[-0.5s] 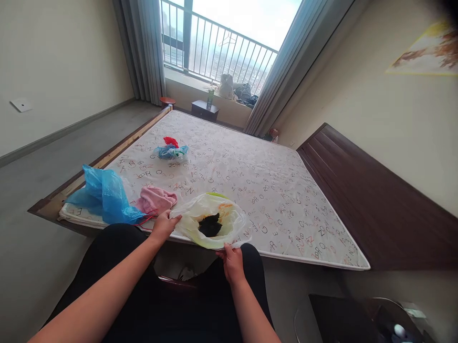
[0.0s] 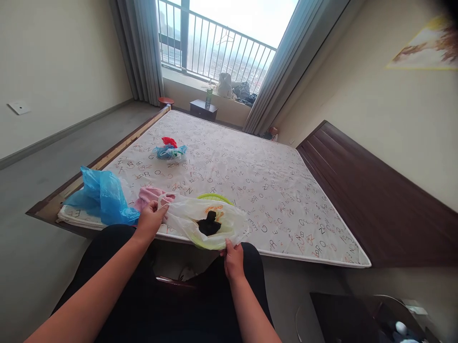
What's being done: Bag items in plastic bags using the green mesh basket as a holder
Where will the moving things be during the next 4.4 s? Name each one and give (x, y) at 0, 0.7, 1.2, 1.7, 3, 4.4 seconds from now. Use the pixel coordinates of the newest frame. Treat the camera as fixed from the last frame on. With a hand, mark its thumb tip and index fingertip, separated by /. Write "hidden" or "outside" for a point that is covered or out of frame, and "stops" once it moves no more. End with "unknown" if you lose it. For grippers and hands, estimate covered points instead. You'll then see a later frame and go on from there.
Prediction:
white plastic bag with orange print: (208, 220) (203, 227) (203, 226) (203, 221) (205, 216) (191, 222)
left hand: (172, 205)/(165, 208) (171, 222)/(168, 223) (175, 208)/(173, 205) (172, 210)/(170, 202) unknown
right hand: (226, 238)/(227, 237) (223, 239)/(224, 236) (223, 239)/(224, 236) (234, 233)/(233, 229) (237, 214)/(240, 207) (206, 230)/(208, 230)

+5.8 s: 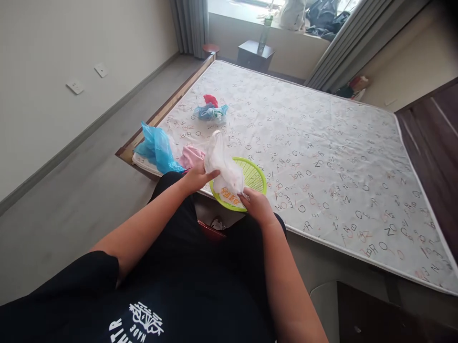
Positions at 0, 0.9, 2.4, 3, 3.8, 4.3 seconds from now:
white plastic bag with orange print: (226, 177) (228, 181) (235, 188) (237, 183) (234, 180) (237, 186)
left hand: (222, 177)/(221, 166) (222, 146)/(217, 139) (246, 168)/(247, 172) (243, 165)/(241, 165) (241, 155)/(235, 156) (243, 168)/(242, 169)
right hand: (239, 194)/(241, 199) (252, 185)/(255, 176) (244, 160)/(246, 156) (263, 155)/(264, 160) (238, 165)/(237, 161) (244, 167)/(239, 159)

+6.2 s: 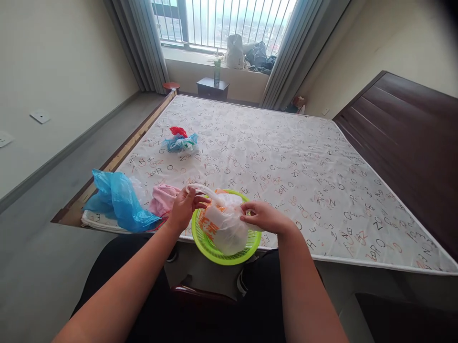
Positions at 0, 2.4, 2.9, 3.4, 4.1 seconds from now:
white plastic bag with orange print: (225, 222) (195, 174) stops
green mesh basket: (226, 231) (223, 225) (220, 225) (220, 222) (224, 215)
pink towel: (165, 200) hidden (173, 193) (190, 178) (225, 217)
right hand: (240, 218)/(241, 217) (251, 198)/(250, 193) (249, 212)/(246, 192) (252, 209)/(246, 191) (255, 205)/(249, 188)

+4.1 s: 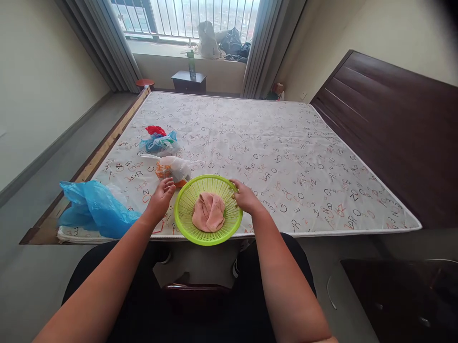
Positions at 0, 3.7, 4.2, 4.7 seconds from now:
green mesh basket: (208, 210) (222, 200) (206, 199) (209, 218)
left hand: (175, 185)/(173, 179) (210, 208)/(198, 195) (208, 207)/(212, 199) (199, 199)/(204, 193)

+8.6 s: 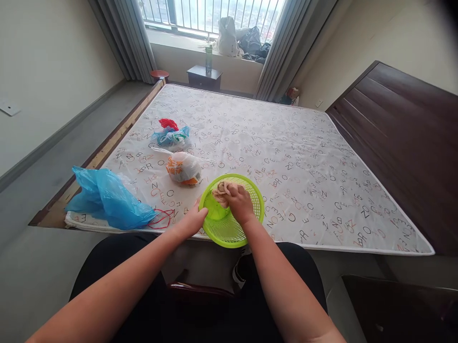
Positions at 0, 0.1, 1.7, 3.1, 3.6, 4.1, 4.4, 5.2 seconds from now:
green mesh basket: (231, 211) (230, 210) (232, 205) (243, 209) stops
pink towel: (223, 193) (224, 193) (233, 191) (176, 200) stops
blue plastic bag with red drawstring: (110, 198) (110, 198) (110, 198) (109, 197) (130, 184) (237, 192) (297, 181) (252, 199)
left hand: (207, 210)/(213, 201) (207, 210)/(212, 197) (221, 207)/(207, 182) (145, 213)/(140, 209) (97, 163)/(88, 163) (240, 184)/(216, 164) (266, 159)/(256, 123) (208, 168)/(217, 169)
right hand: (226, 197)/(222, 194) (227, 198)/(224, 194) (238, 184)/(235, 180) (225, 189)/(220, 187) (215, 194)/(209, 190) (249, 178)/(247, 169) (311, 174)/(310, 166) (284, 184)/(278, 176)

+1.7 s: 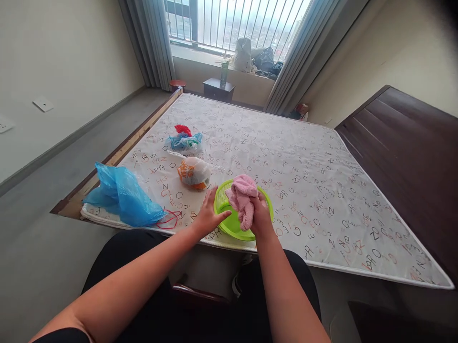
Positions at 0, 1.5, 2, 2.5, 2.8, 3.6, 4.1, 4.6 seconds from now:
green mesh basket: (242, 211) (252, 216) stops
pink towel: (243, 198) (187, 201) stops
blue plastic bag with red drawstring: (125, 195) (128, 192) (154, 182) (253, 197) (310, 192) (265, 206) (248, 200) (238, 208)
left hand: (231, 212)/(218, 187) (156, 211)/(152, 207) (134, 161)/(127, 161) (260, 190)/(240, 171) (286, 170)/(280, 140) (227, 174)/(234, 176) (214, 182)/(222, 185) (215, 181)/(221, 185)
right hand: (249, 191)/(246, 187) (236, 195)/(231, 193) (227, 198)/(222, 195) (263, 186)/(261, 177) (323, 188)/(322, 180) (295, 195)/(290, 186) (277, 190)/(273, 188) (270, 194)/(280, 179)

